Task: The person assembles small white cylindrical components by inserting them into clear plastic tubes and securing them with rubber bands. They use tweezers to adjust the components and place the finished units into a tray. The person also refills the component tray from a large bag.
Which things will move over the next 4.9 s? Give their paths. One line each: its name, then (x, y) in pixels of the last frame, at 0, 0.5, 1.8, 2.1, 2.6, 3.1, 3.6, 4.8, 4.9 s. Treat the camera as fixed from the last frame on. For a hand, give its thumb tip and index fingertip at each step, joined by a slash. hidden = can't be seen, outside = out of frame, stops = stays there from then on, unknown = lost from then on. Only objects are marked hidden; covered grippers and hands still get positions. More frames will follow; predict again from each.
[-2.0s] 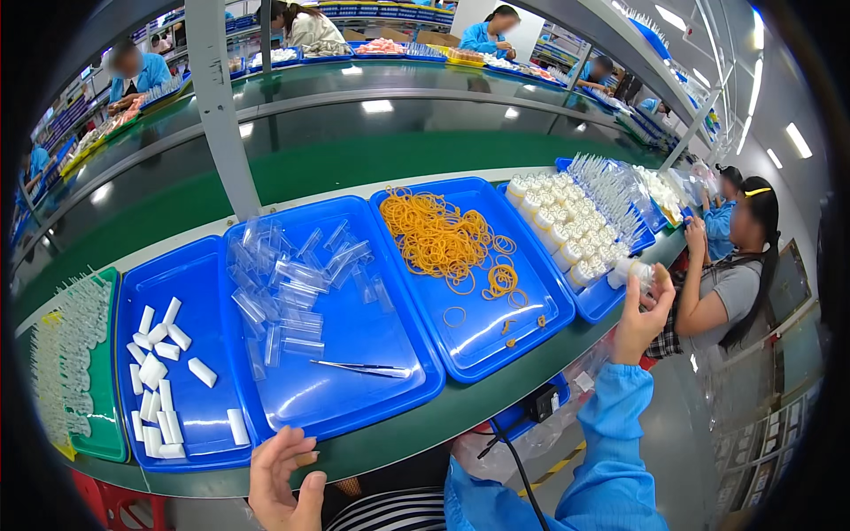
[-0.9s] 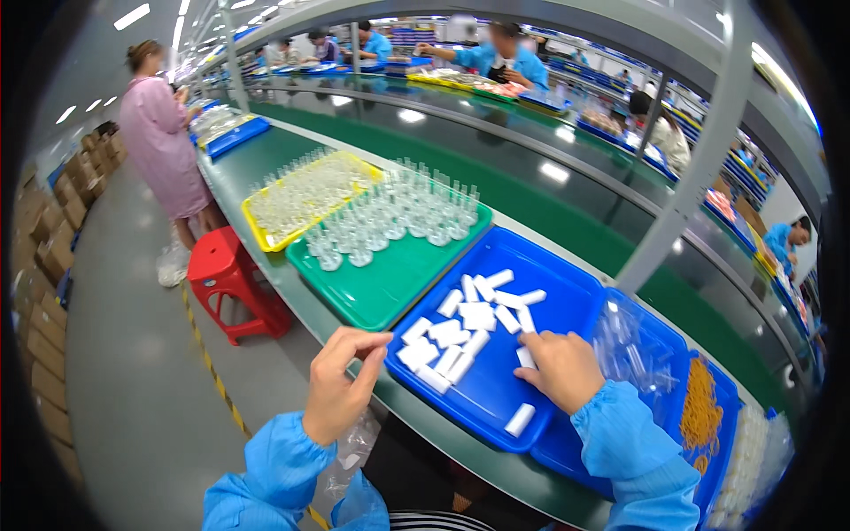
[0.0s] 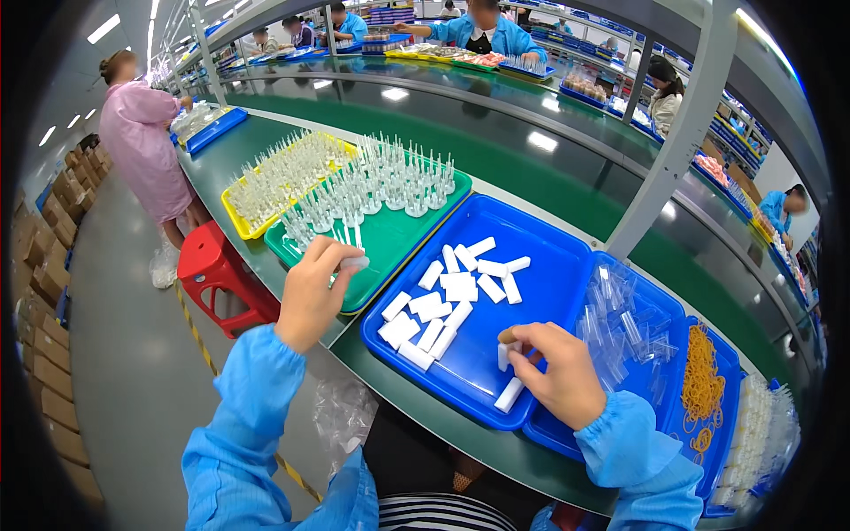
pronged plastic base: (351, 256) (479, 433) (445, 418) (473, 433) (475, 436) (463, 438) (470, 414) (474, 427) (473, 428)
white plastic piece: (505, 354) (518, 381) (460, 411) (496, 434) (495, 435) (489, 421) (483, 407) (495, 420) (493, 419)
white plastic piece: (509, 394) hidden (499, 348) (485, 401) (497, 394) (466, 429) (475, 405) (477, 410) (479, 411)
white plastic piece: (510, 288) (510, 288) (510, 288) (510, 288) (510, 288) (510, 288) (513, 287) (492, 402) (486, 411)
left hand: (356, 275)/(360, 264) (465, 453)/(477, 442) (443, 440)/(445, 430) (464, 467)/(485, 450) (461, 467)/(485, 451) (465, 451)/(453, 438) (468, 442)/(467, 425) (464, 449)/(485, 441) (465, 445)/(476, 435)
right hand: (515, 355)/(510, 338) (530, 375)/(530, 352) (504, 354)/(500, 334) (493, 399)/(490, 378) (509, 389)/(502, 367) (477, 436)/(474, 408) (522, 285)/(519, 270) (509, 390)/(492, 375) (506, 403)/(486, 385)

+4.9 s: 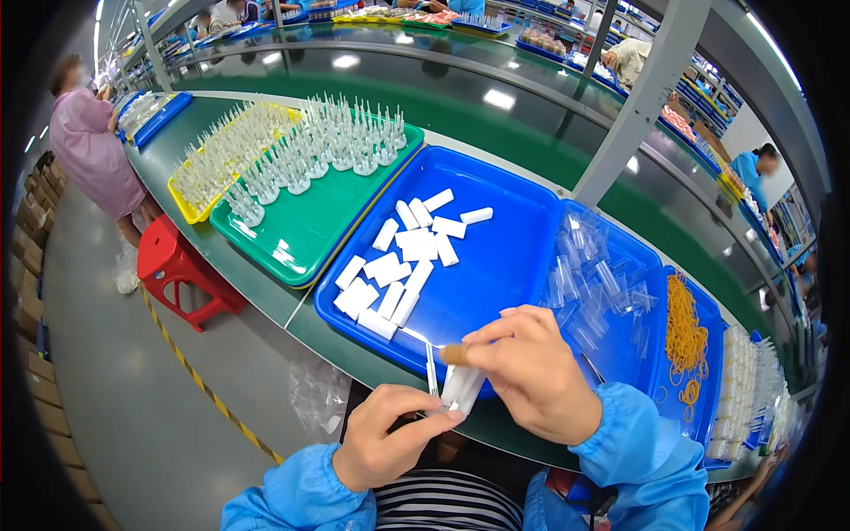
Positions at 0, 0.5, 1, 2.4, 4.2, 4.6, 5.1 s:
pronged plastic base: (448, 402) (443, 384) (447, 368) (474, 401) (485, 397) (450, 370) (445, 374)
white plastic piece: (469, 390) (456, 367) (462, 356) (497, 394) hidden (465, 355) (463, 360)
white plastic piece: (452, 384) (445, 366) (450, 354) hidden hidden hidden hidden
white plastic piece: (460, 384) (432, 362) (431, 353) (466, 383) hidden (428, 355) (425, 357)
white plastic piece: (477, 215) (477, 215) (488, 233) (504, 357) (488, 393) (453, 356) (452, 359)
white plastic piece: (449, 227) (449, 227) (449, 227) (449, 227) (449, 227) (449, 227) (468, 239)
left hand: (441, 421)/(452, 411) (440, 403)/(431, 387) (440, 395)/(457, 381) (455, 427)/(486, 420) (474, 413)/(463, 392) (448, 400)/(451, 388) (436, 409)/(454, 386)
right hand: (481, 373)/(455, 356) (487, 282)/(464, 257) (487, 243)/(480, 224) (512, 342)/(513, 322) (514, 377)/(506, 361) (488, 251)/(481, 231) (472, 249)/(470, 232)

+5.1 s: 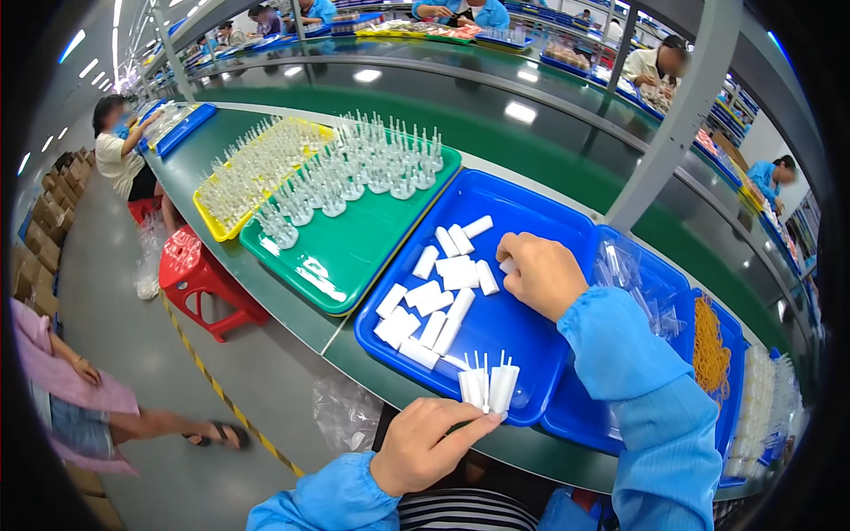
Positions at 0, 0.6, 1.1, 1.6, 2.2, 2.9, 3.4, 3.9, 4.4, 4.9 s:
pronged plastic base: (486, 401) (510, 420) (532, 445) (568, 438) (566, 433) (545, 413) (538, 422) (550, 429) (557, 423) (558, 427)
white plastic piece: (509, 267) (530, 410) (540, 444) (582, 442) (578, 441) (561, 416) (554, 430) hidden hidden hidden
clear plastic tube: hidden hidden hidden hidden hidden hidden hidden (624, 376) (614, 413) (602, 425)
left hand: (475, 434)/(496, 414) (494, 458)/(519, 442) (510, 465)/(531, 447) (554, 469)/(574, 427) (554, 462)/(576, 423) (535, 440)/(545, 400) (522, 438)/(531, 407) (538, 447)/(548, 414) (549, 440)/(558, 408) (549, 440)/(561, 413)
right hand: (511, 275)/(510, 258) (543, 403)/(540, 388) (553, 441)/(561, 428) (590, 449)/(600, 428) (579, 454)/(591, 419) (602, 420)/(617, 389) (616, 418)/(620, 408) (623, 395)/(623, 351) (618, 417)/(636, 379) (593, 435)/(615, 403)

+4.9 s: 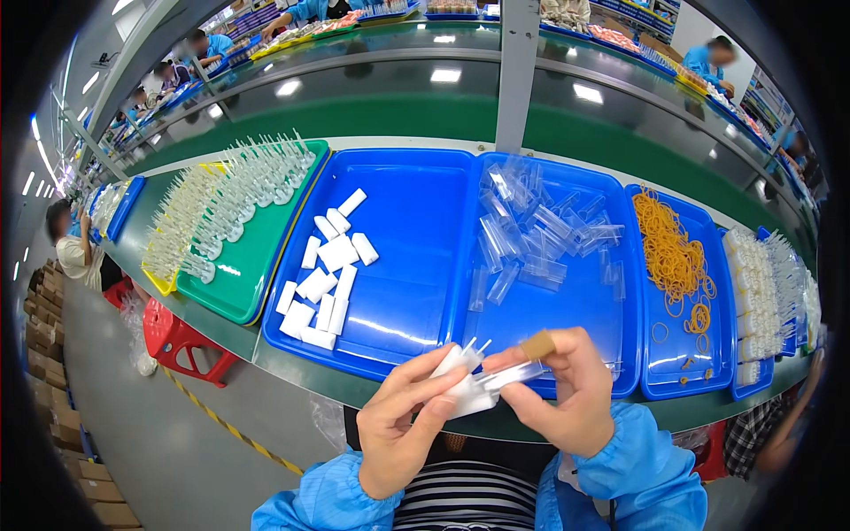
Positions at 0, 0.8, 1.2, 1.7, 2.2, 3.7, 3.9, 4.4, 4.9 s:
pronged plastic base: (461, 385) (455, 369) (459, 396) (464, 392) (454, 381) (447, 379) (444, 386) (422, 359) (465, 356)
clear plastic tube: (511, 376) (489, 364) (477, 401) (490, 401) (472, 394) hidden hidden hidden hidden
clear plastic tube: hidden hidden hidden hidden (542, 272) (489, 386) (477, 399) (473, 364) hidden
left hand: (456, 401)/(458, 369) (454, 406)/(455, 376) (455, 426)/(429, 400) (461, 421)/(454, 378) (442, 404)/(446, 370) (454, 397)/(451, 375) (453, 405)/(449, 386) (411, 381)/(413, 358) (459, 383)/(461, 358)
right hand: (503, 389)/(522, 347) (502, 373)/(501, 344) (485, 405)/(495, 370) (496, 417)/(495, 375) (539, 302)/(532, 275) (469, 408)/(494, 379) (468, 419)/(497, 395) (449, 387)/(478, 363) (501, 394)/(521, 370)

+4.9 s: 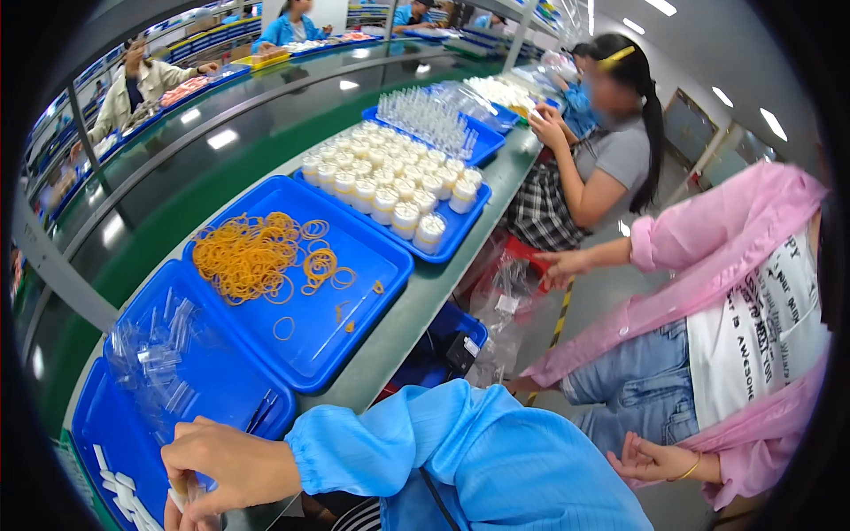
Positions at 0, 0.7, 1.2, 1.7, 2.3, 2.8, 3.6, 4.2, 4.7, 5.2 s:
pronged plastic base: (186, 502) (192, 494) (220, 501) (213, 499) (210, 500) (218, 496) (222, 490) (216, 484) (222, 487) (224, 498)
clear plastic tube: hidden hidden hidden hidden (175, 433) (197, 450) (224, 469) (222, 472) (233, 486) (230, 492)
left hand: (201, 519)/(188, 504) outside/(182, 515) (233, 519)/(198, 490) (228, 520)/(198, 510) (232, 523)/(203, 510) (238, 516)/(211, 503) (235, 500)/(216, 490) (234, 494)/(205, 479) (246, 511)/(217, 504) (250, 517)/(207, 493)
right hand: (205, 511)/(196, 488) (234, 514)/(211, 485) (269, 506)/(242, 477) (211, 402)/(193, 393) (178, 442)/(150, 403) (195, 466)/(184, 424) (219, 488)/(214, 451) (215, 463)/(205, 436) (231, 486)/(215, 446) (239, 494)/(216, 475)

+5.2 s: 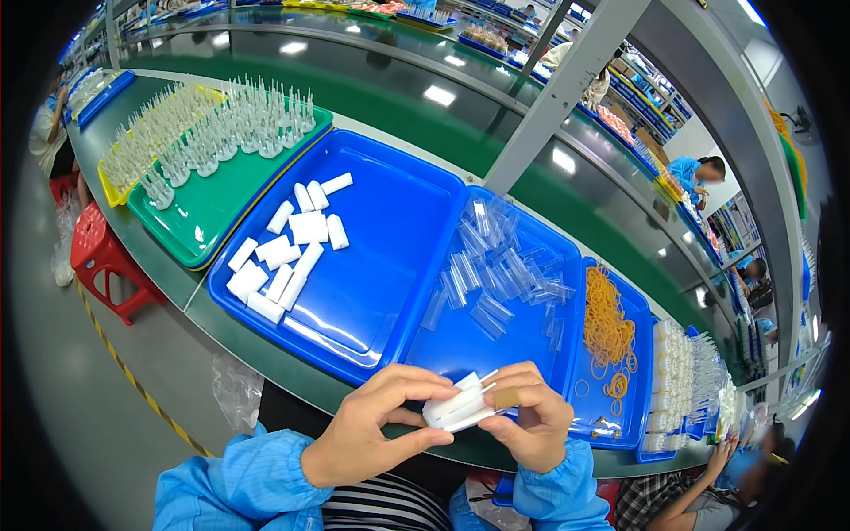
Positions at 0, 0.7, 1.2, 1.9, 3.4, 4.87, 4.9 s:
pronged plastic base: (454, 409) (431, 391) (432, 390) (436, 392) (458, 411) (429, 387) (428, 387)
clear plastic tube: (469, 416) (447, 404) hidden hidden hidden hidden hidden
clear plastic tube: (494, 309) (491, 308) (484, 365) (490, 387) (471, 419) hidden hidden
clear plastic tube: (487, 324) (487, 324) (487, 324) (487, 324) (487, 324) (482, 379) (480, 379)
left hand: (445, 440)/(450, 390) (422, 412)/(433, 380) (425, 412)/(433, 381) (432, 416)/(438, 386) (434, 433)/(429, 415) (428, 414)/(434, 383) (428, 413)/(434, 383)
right hand: (472, 425)/(489, 401) (492, 341)/(492, 316) (487, 376)/(500, 320) (465, 386)/(494, 373) (473, 423)/(509, 386) (477, 385)/(505, 349) (476, 386)/(504, 351)

